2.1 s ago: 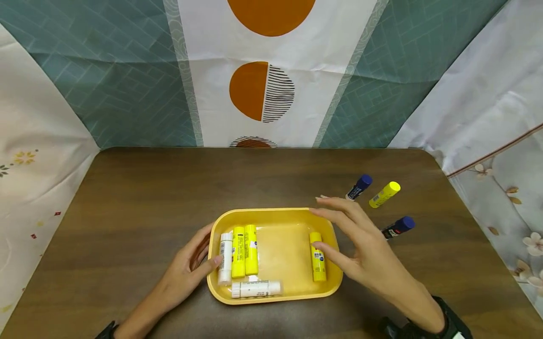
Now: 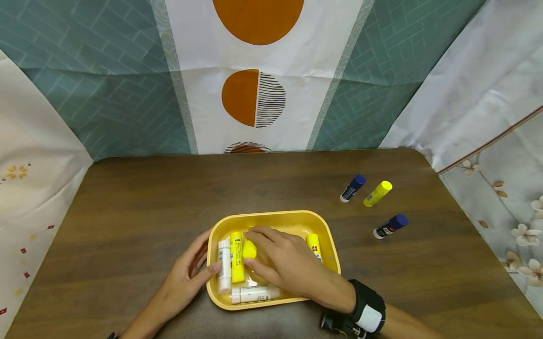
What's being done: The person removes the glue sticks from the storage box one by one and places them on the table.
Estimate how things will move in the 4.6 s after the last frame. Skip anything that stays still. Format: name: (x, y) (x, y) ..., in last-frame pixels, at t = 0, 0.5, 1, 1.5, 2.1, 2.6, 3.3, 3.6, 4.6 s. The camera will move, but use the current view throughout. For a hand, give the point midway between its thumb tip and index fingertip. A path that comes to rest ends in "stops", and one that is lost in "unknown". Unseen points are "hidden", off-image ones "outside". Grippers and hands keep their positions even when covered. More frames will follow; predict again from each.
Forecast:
yellow glue stick: (249, 250) (275, 231) (308, 216) (340, 212) (357, 218) (356, 222) stops
right hand: (242, 248) (272, 228) (307, 213) (341, 210) (356, 214) (355, 218) (355, 220) (360, 213) (299, 212)

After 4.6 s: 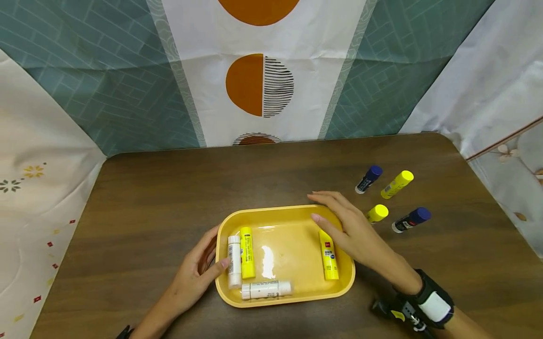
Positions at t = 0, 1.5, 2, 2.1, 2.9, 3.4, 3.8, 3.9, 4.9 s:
yellow glue stick: (247, 252) (268, 265) (179, 198) (172, 195) stops
left hand: (225, 241) (262, 265) (179, 201) (170, 197) (171, 201) (163, 199) (156, 216) (156, 222) (237, 276)

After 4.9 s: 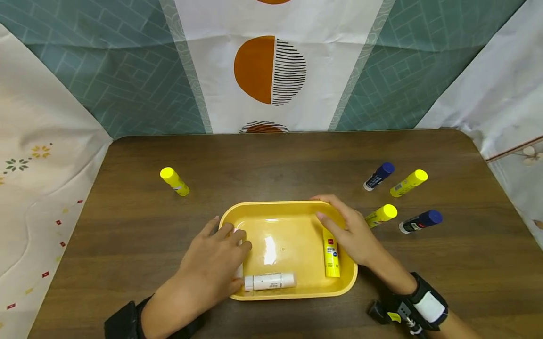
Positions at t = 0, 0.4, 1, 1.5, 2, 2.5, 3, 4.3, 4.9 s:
white glue stick: (239, 269) (243, 259) (242, 242) (242, 225) (239, 225) (239, 224) (240, 229) (161, 215) (160, 218)
left hand: (239, 269) (243, 268) (247, 239) (243, 221) (244, 224) (240, 227) (240, 231) (154, 214) (155, 221)
right hand: (312, 209) (313, 209) (312, 209) (312, 209) (312, 209) (312, 208) (312, 209) (323, 203) (325, 203)

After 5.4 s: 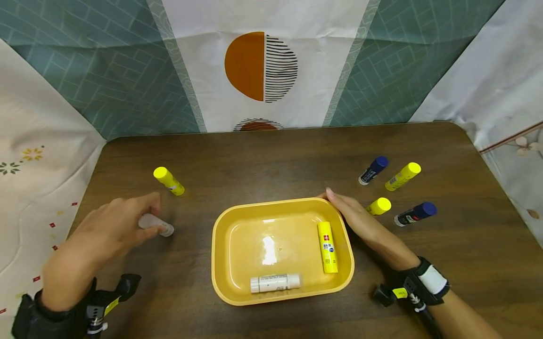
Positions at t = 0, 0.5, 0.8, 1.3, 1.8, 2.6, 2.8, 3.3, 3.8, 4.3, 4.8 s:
left hand: (158, 229) (168, 226) (170, 223) (169, 221) (169, 220) (176, 215) (176, 215) (194, 221) (222, 239) (238, 250) (238, 257)

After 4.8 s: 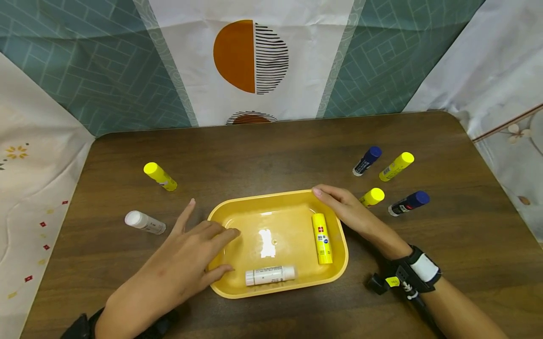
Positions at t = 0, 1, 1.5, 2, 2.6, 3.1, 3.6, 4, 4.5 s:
white glue stick: (271, 275) (271, 275) (271, 275) (272, 273) (279, 272) (287, 273) (289, 275) (284, 272) (283, 264)
left hand: (231, 252) (242, 265) (249, 273) (256, 273) (274, 275) (292, 274) (294, 278) (290, 277) (293, 270)

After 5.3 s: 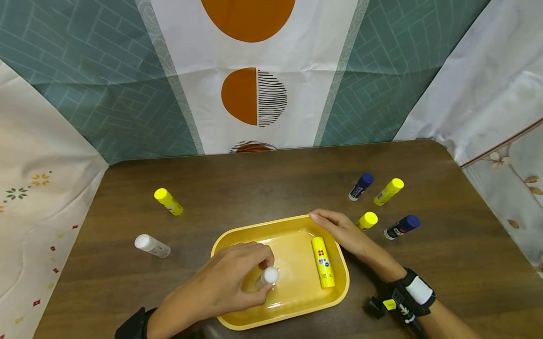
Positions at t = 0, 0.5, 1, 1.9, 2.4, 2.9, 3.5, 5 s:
white glue stick: (266, 278) (265, 275) (259, 267) (230, 259) (196, 254) (173, 260) (157, 273) (159, 273)
left hand: (267, 281) (263, 279) (256, 272) (225, 264) (189, 261) (166, 263) (148, 277) (152, 281)

